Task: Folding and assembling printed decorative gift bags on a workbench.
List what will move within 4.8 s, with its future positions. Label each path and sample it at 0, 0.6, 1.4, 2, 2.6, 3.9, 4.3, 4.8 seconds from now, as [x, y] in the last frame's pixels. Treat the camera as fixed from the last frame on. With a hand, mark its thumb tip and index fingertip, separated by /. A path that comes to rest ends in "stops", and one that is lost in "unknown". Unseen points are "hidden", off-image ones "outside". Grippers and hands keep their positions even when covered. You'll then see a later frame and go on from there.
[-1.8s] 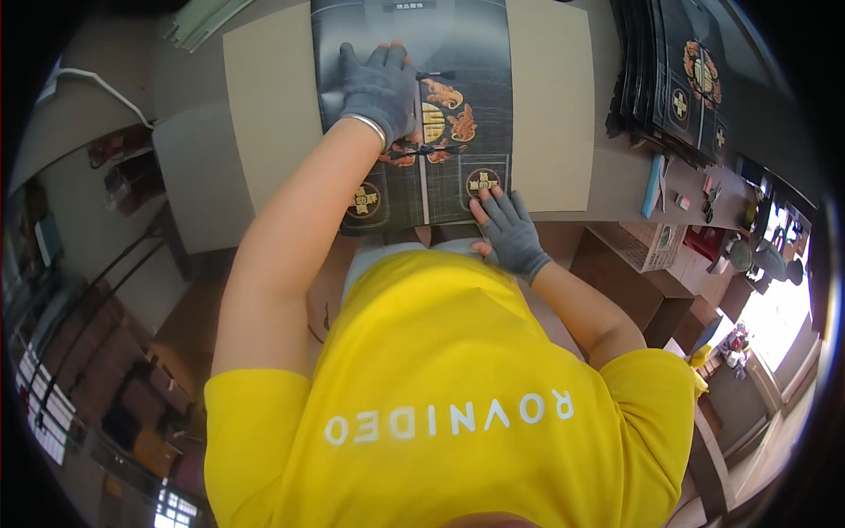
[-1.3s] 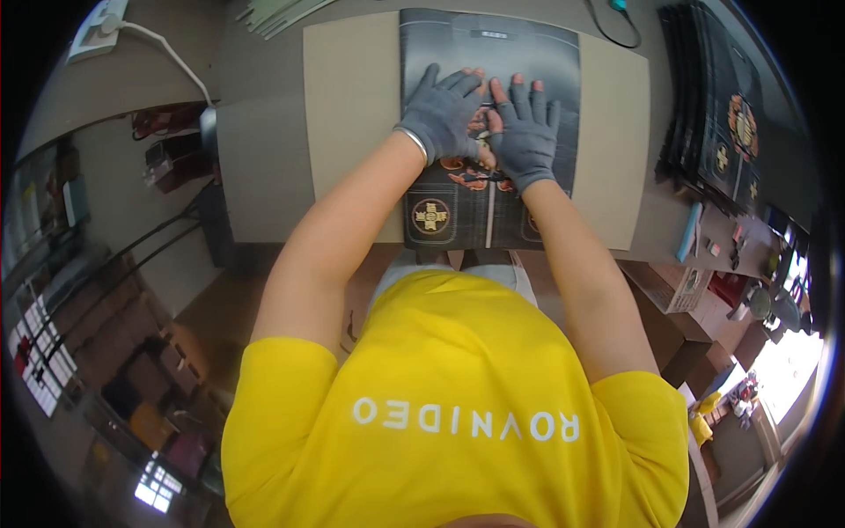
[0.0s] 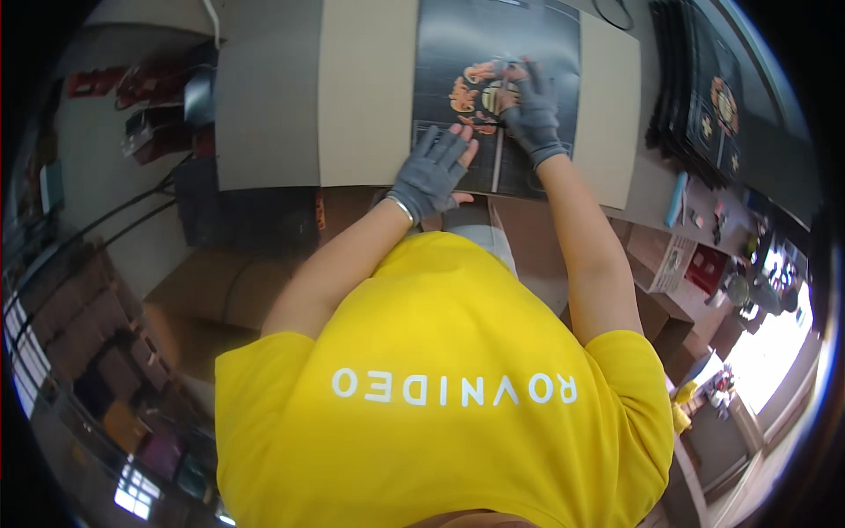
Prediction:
black printed paper gift bag with tan inside: [498, 82] [498, 90] [509, 101] [508, 104] [521, 93] [502, 85] [502, 91] [498, 95]
left hand: [470, 199]/[475, 142] [463, 195]/[467, 137] [479, 204]/[475, 140] [482, 199]/[477, 143] [489, 200]/[485, 156] [497, 151]/[473, 92] [472, 119]/[463, 60] [490, 128]/[490, 54]
right hand: [498, 95]/[501, 75] [537, 119]/[544, 113] [486, 132]/[501, 137] [487, 134]/[503, 139] [370, 142]/[351, 109] [542, 99]/[559, 56] [593, 163]/[601, 122] [497, 155]/[511, 106]

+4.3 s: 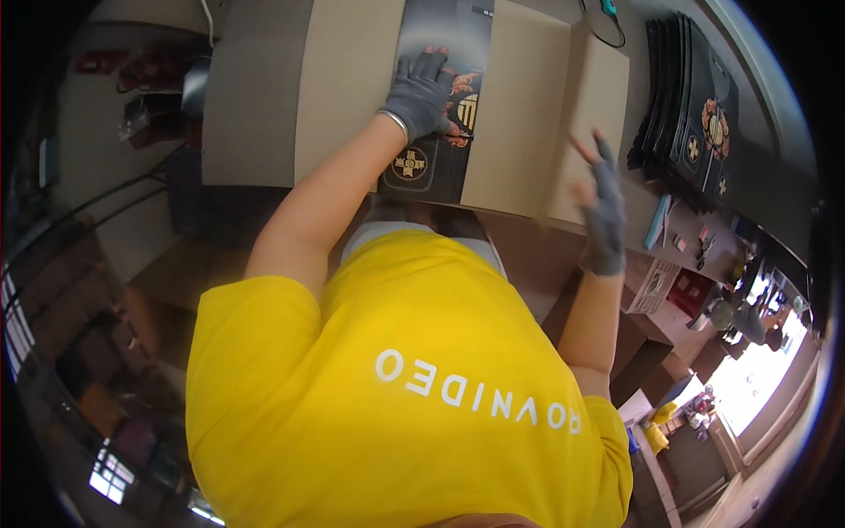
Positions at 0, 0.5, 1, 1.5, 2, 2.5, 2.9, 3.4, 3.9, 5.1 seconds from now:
black printed paper gift bag with tan inside: [478, 103] [475, 107] [478, 101] [475, 110] [480, 101] [617, 94] [709, 124] stops
black printed paper gift bag with tan inside: [346, 86] [346, 86] [346, 86] [346, 86] [346, 86] [346, 86] [346, 86] [476, 96] [470, 97] [484, 114]
left hand: [449, 129]/[445, 71] [465, 140]/[471, 66] [461, 153]/[473, 77] [458, 161]/[468, 84] [460, 148]/[465, 72] [441, 119]/[424, 55] [334, 128]/[280, 108] [342, 129]/[286, 112] [298, 109]/[272, 105] [431, 164]/[462, 86]
right hand: [563, 179]/[575, 137] [471, 167]/[488, 118] [479, 126]/[510, 81] [533, 0]/outside [500, 224]/[528, 192] [660, 196]/[663, 186] [714, 187]/[724, 186] [584, 186]/[613, 178] [609, 188]/[604, 170] [605, 139]/[617, 106]

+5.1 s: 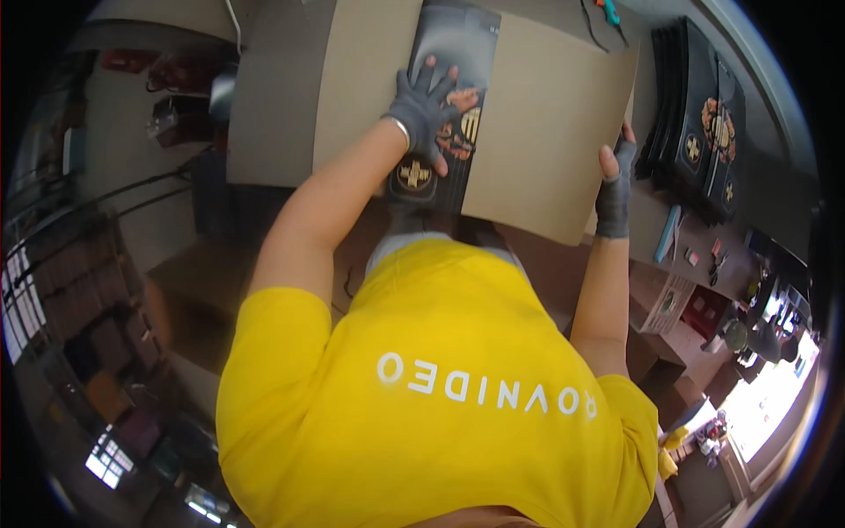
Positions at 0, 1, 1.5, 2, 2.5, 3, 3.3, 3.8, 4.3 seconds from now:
left hand: [440, 171]/[470, 97] [447, 169]/[462, 84] [464, 146]/[466, 80] [469, 143]/[471, 73] [474, 144]/[483, 77] unknown
right hand: [605, 143]/[620, 113] [487, 121]/[500, 87] [483, 122]/[492, 89] [483, 124]/[488, 91] [483, 126]/[488, 92] [481, 125]/[486, 90] [480, 126]/[486, 91] [517, 68]/[543, 42] [507, 153]/[525, 109]

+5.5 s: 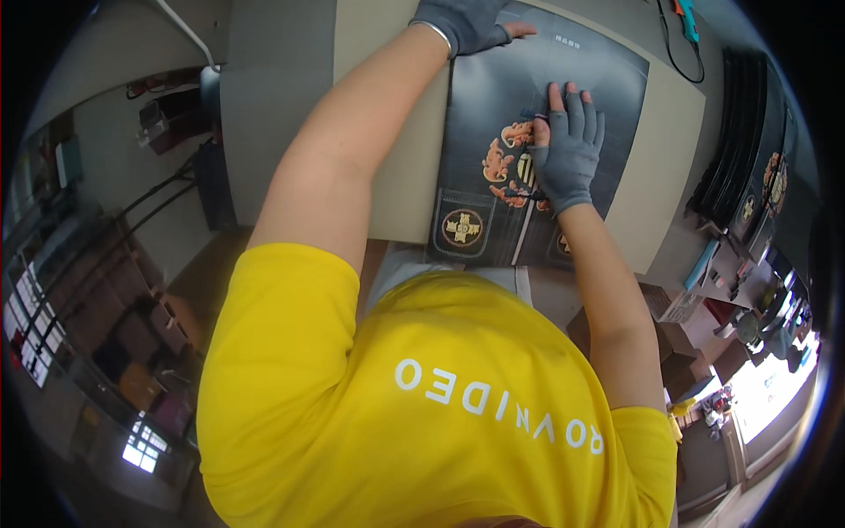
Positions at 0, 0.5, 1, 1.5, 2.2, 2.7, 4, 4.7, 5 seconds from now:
black printed paper gift bag with tan inside: [539, 148] [537, 156] [541, 141] [533, 136] [537, 137] [549, 165] [541, 140] [753, 163] [765, 155]
left hand: [533, 31]/outside [504, 261]/[512, 212] [507, 142]/[496, 81] [514, 50]/outside [480, 235]/[489, 201] [489, 238]/[499, 208] [464, 161]/[443, 119] [585, 180]/[582, 139] [382, 153]/[342, 128]
right hand: [539, 120]/[555, 87] [538, 111]/[548, 80] [528, 120]/[535, 90] [527, 119]/[536, 92] [500, 166]/[501, 145] [666, 213]/[670, 192] [582, 228]/[602, 224] [761, 237]/[768, 233] [765, 233]/[772, 235]

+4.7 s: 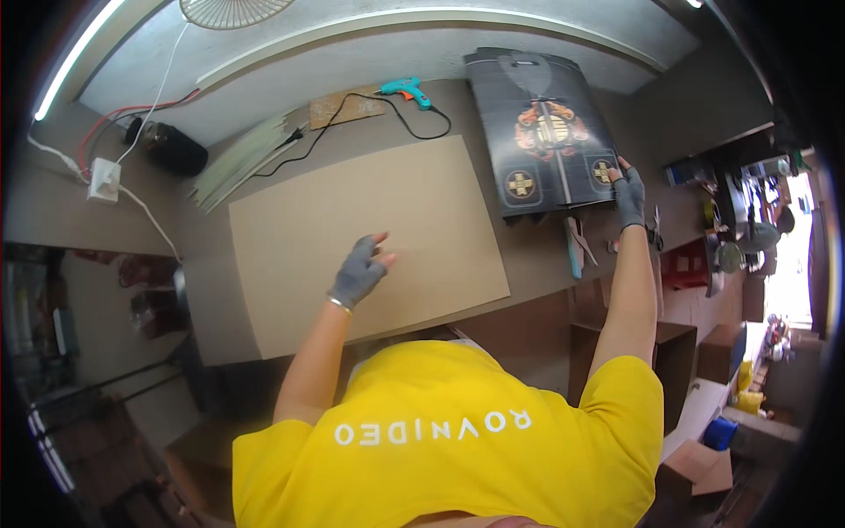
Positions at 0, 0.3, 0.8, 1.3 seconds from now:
black printed paper gift bag with tan inside: [548, 129] [562, 111] [550, 120] [550, 120]
left hand: [392, 257]/[384, 234] [288, 309]/[260, 298] [288, 317]/[250, 311] [256, 298]/[245, 298]
right hand: [610, 168]/[617, 156] [620, 161]/[630, 154] [484, 269]/[506, 243] [520, 235]/[509, 228]

